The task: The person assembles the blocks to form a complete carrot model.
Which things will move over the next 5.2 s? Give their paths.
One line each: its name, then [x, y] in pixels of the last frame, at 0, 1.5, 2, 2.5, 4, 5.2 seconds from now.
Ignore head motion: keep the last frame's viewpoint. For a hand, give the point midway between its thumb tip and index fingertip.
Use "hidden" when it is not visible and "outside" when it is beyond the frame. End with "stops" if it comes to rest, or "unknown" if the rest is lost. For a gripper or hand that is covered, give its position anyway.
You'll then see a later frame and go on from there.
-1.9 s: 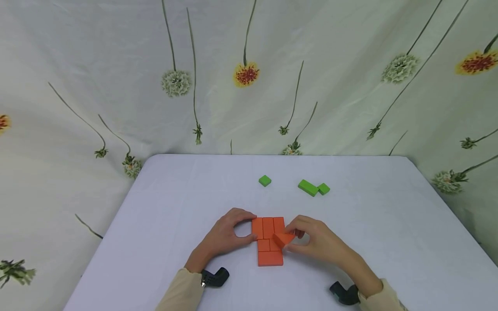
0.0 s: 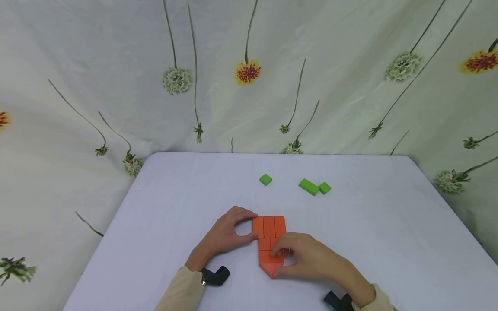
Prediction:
long green rectangular block: [309, 187] [309, 187] [309, 187] [309, 186] [274, 203] [268, 211]
right hand: [262, 266] [297, 190] [301, 189] [303, 190] [269, 204] [263, 211]

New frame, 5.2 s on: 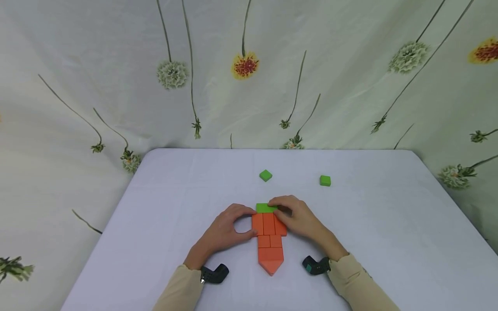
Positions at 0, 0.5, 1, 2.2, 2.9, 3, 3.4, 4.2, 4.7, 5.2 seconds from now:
small green square block: [325, 181] [325, 181] hidden [326, 182] [320, 181] [318, 181] [307, 183] [283, 196] [279, 200] [279, 200]
right hand: [262, 209] [274, 195] [298, 182] [312, 183] [310, 183] [307, 183] [297, 186] [274, 199] [270, 202] [269, 204]

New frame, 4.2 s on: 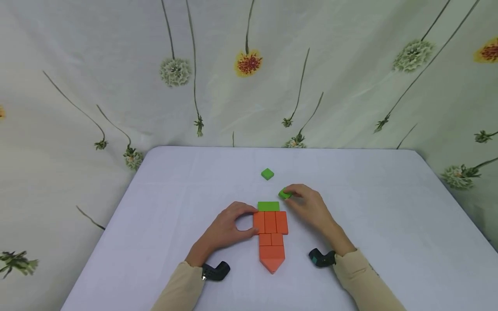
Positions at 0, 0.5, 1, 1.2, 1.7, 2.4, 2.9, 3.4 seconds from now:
small green square block: [268, 174] [268, 174] [268, 174] [268, 174] [268, 174] [268, 174] [266, 175] [261, 182]
right hand: [276, 197] [272, 201] [270, 202] [271, 201] [269, 188] [258, 173] [257, 175] [253, 182]

